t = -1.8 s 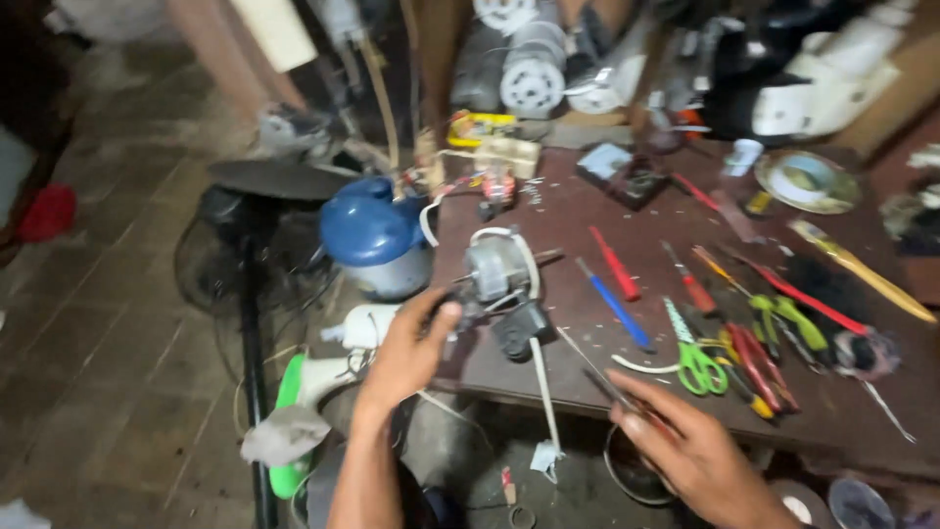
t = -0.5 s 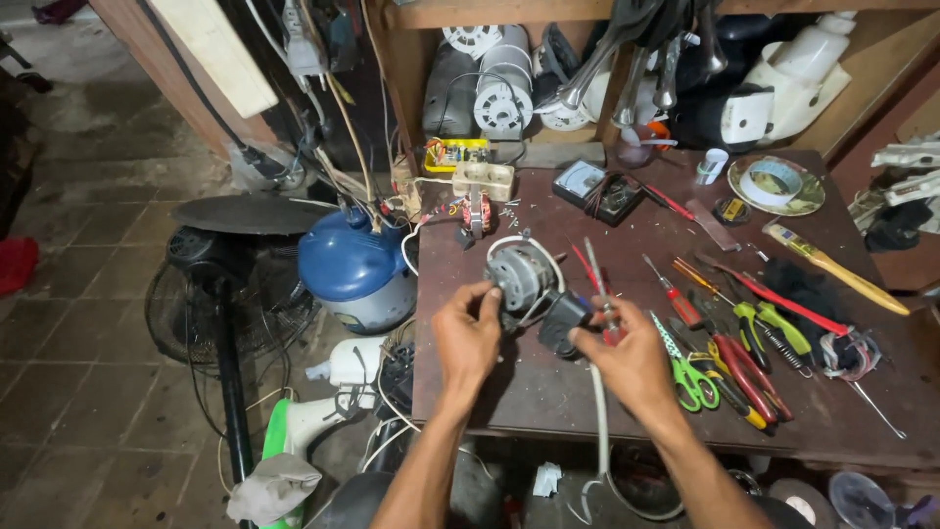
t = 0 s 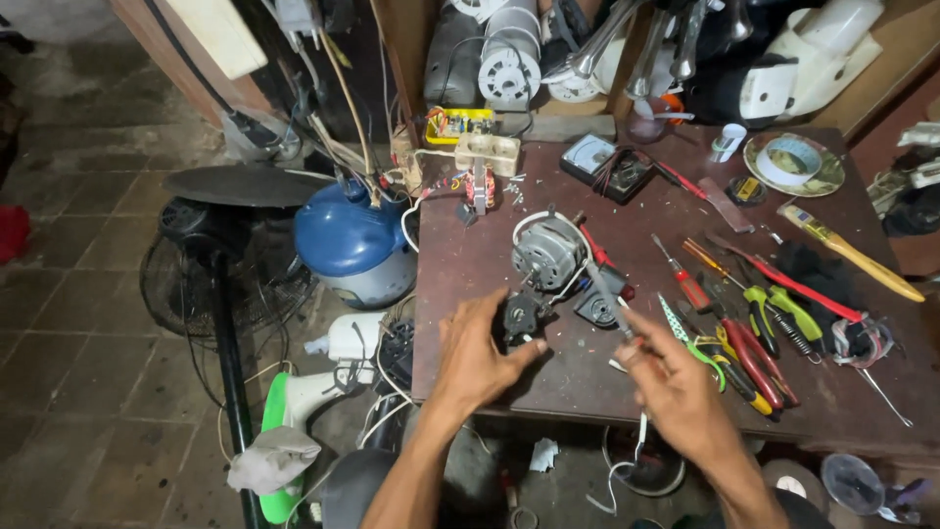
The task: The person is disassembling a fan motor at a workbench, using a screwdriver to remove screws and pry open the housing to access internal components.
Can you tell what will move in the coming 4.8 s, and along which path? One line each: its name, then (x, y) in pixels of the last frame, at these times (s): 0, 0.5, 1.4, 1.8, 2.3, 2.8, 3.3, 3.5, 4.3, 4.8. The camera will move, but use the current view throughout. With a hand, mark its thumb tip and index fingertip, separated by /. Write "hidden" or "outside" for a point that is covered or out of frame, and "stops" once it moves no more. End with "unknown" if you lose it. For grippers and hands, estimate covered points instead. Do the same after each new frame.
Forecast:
large red-handled screwdriver: (624, 323) (598, 380) (591, 385) (573, 364) (594, 368) (586, 359) (581, 345) (568, 334) (647, 391) (646, 374)
left hand: (548, 348)/(503, 286) (516, 336)/(510, 296) (521, 340)/(517, 295) (525, 339)/(521, 298) (527, 337)/(518, 297) (525, 337)/(516, 295) (521, 330)/(508, 289) (522, 330)/(509, 290) (526, 335)/(509, 288) (519, 339)/(506, 287)
right hand: (635, 348)/(631, 310) (593, 397)/(584, 357) (597, 371)/(564, 378) (574, 388)/(575, 364) (604, 378)/(588, 354) (591, 369)/(599, 366) (592, 358)/(595, 356) (567, 354)/(579, 327) (552, 329)/(562, 331) (542, 315)/(545, 314)

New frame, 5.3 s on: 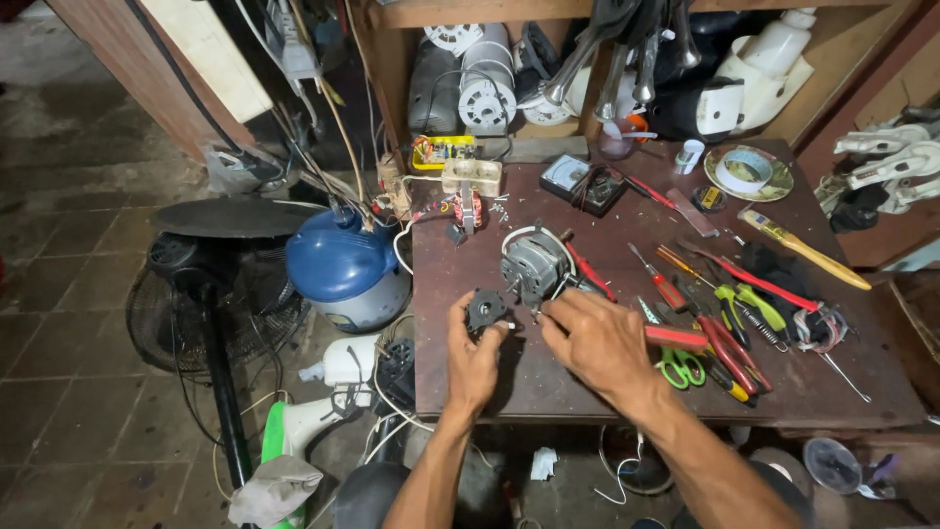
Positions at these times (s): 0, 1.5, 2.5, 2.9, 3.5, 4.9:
black plastic gearbox: (486, 310) (518, 340) (522, 336) (527, 339) (467, 324) (445, 295)
large red-handled screwdriver: (656, 335) (655, 321) (655, 338) (657, 339) (656, 328) (625, 240)
left hand: (504, 327)/(481, 292) (515, 290)/(525, 304) (515, 287)/(526, 303) (518, 290)/(529, 305) (462, 278)/(470, 292) (424, 282)/(438, 265)
right hand: (534, 319)/(551, 324) (533, 310)/(532, 306) (537, 309)/(541, 307) (540, 310)/(546, 304) (551, 334)/(552, 332) (574, 174)/(575, 179)

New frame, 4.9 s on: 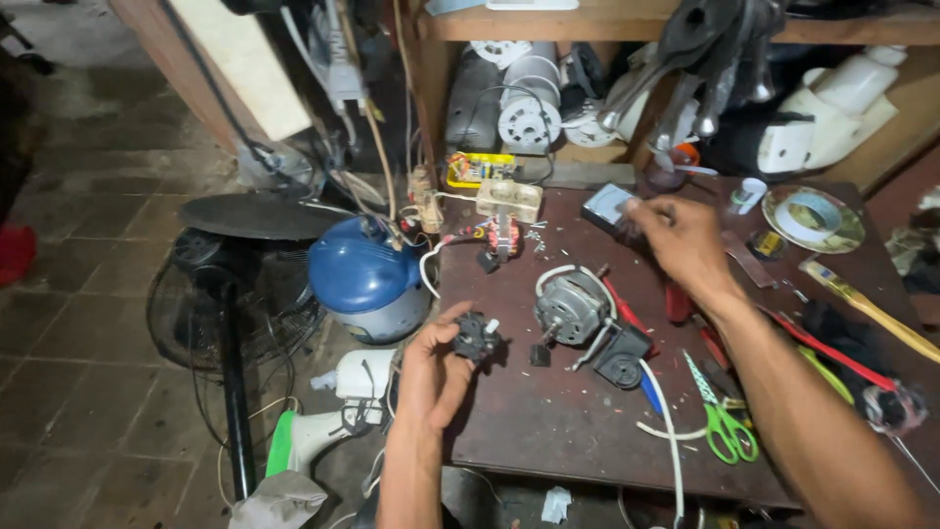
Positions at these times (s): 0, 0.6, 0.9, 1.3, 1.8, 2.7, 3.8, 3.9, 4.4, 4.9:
grey fan motor with black bracket and white cord: (571, 307) (571, 307) (571, 307) (571, 307) (569, 304) (561, 327) (571, 360) (576, 359) (585, 360) (587, 359)
black plastic gearbox: (474, 336) (560, 189) (565, 191) (602, 189) (599, 203) stops
large red-handled screwdriver: (677, 294) (700, 275) (662, 211) (698, 219) (656, 339) (685, 374) (709, 463) (701, 462) (686, 454) (687, 454)
black analog multimeter: (617, 212) (617, 212) (625, 213) (657, 225) stops
left hand: (454, 323)/(469, 303) (581, 196)/(566, 182) (556, 203)/(564, 191) (614, 209)/(610, 174) (617, 326)/(557, 275) (594, 351)/(550, 288) (559, 390)/(582, 348) (570, 397)/(586, 345) (631, 443)/(594, 342) (630, 438)/(594, 342)
right hand: (626, 217)/(625, 221) (680, 249)/(670, 264) (632, 242)/(668, 193) (669, 267)/(705, 213) (634, 376)/(652, 328) (632, 396)/(653, 363) (737, 498)/(706, 448) (750, 506)/(702, 453) (777, 483)/(688, 436) (764, 489)/(684, 431)

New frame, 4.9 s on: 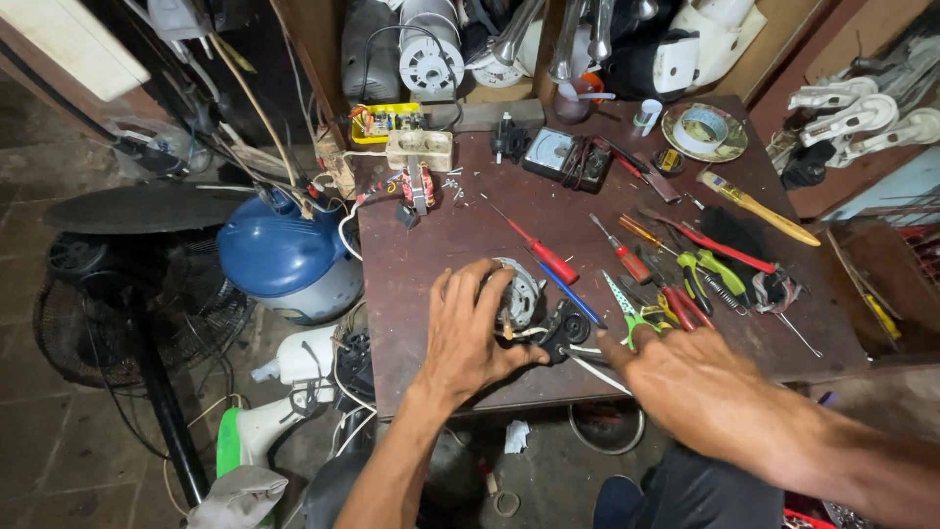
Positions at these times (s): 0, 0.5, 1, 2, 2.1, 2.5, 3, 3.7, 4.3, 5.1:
grey fan motor with black bracket and white cord: (511, 294) (513, 299) (516, 299) (512, 302) (513, 301) (515, 299) (516, 301) (515, 300) (505, 290) (493, 282)
large red-handled screwdriver: (605, 361) (599, 362) (616, 358) (606, 366) (636, 362) (587, 364) (592, 368) (593, 370) (618, 331) (563, 312)
left hand: (553, 357)/(510, 273) (542, 360)/(516, 268) (545, 364)/(519, 269) (550, 354)/(515, 267) (550, 356)/(515, 267) (551, 355)/(517, 267) (548, 359)/(517, 267) (547, 362)/(517, 266) (507, 335)/(509, 263) (511, 317)/(480, 246)
right hand: (671, 376)/(602, 342) (652, 394)/(651, 391) (623, 380)/(609, 356) (624, 387)/(601, 340) (630, 387)/(621, 347) (628, 384)/(590, 343) (637, 382)/(616, 357) (606, 397)/(606, 355) (600, 363)/(614, 326) (543, 333)/(544, 288)

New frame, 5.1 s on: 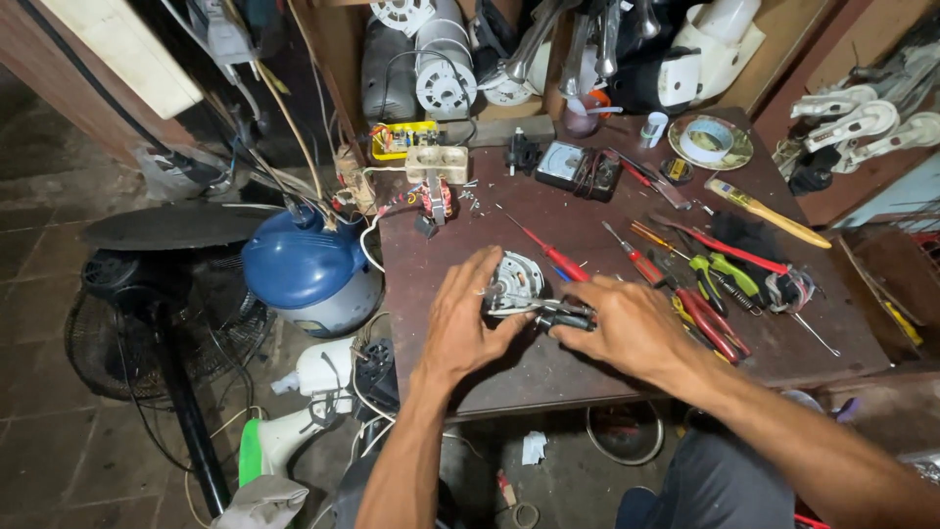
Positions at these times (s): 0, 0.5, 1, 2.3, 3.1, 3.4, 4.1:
grey fan motor with black bracket and white cord: (511, 285) (516, 288) (522, 288) (526, 308) stops
large red-handled screwdriver: (580, 312) (593, 317) (638, 342) (657, 373) (639, 361) (636, 358) (626, 352)
left hand: (530, 316)/(500, 249) (532, 323)/(509, 256) (540, 324)/(515, 260) (544, 358)/(515, 297) (550, 372)/(526, 283) (552, 365)/(526, 286) (553, 348)/(530, 287)
right hand: (561, 332)/(561, 289) (572, 346)/(570, 300) (611, 367)/(605, 355) (690, 393)/(655, 363) (684, 383)/(653, 367) (681, 374)/(660, 368) (655, 356)/(666, 375)

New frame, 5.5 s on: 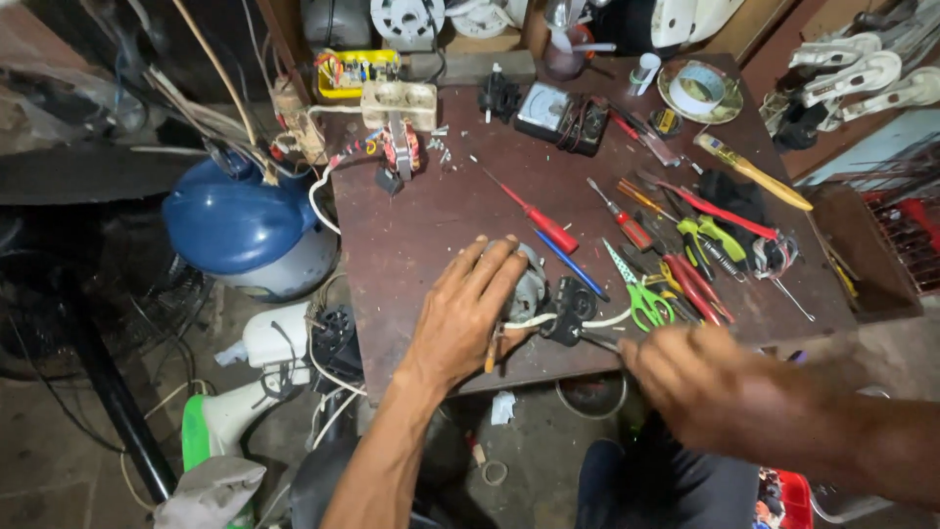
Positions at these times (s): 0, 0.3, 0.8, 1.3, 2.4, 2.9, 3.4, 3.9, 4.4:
large red-handled screwdriver: (617, 348) (637, 356) (624, 353) (612, 344) (704, 327) (706, 333) (692, 316) (712, 313) (722, 311)
right hand: (652, 370)/(616, 330) (648, 362)/(657, 346) (662, 358)/(634, 322) (642, 377)/(623, 328) (621, 343)/(637, 344) (606, 343)/(617, 343) (603, 340)/(616, 341) (600, 340)/(594, 334) (587, 327)/(598, 326)

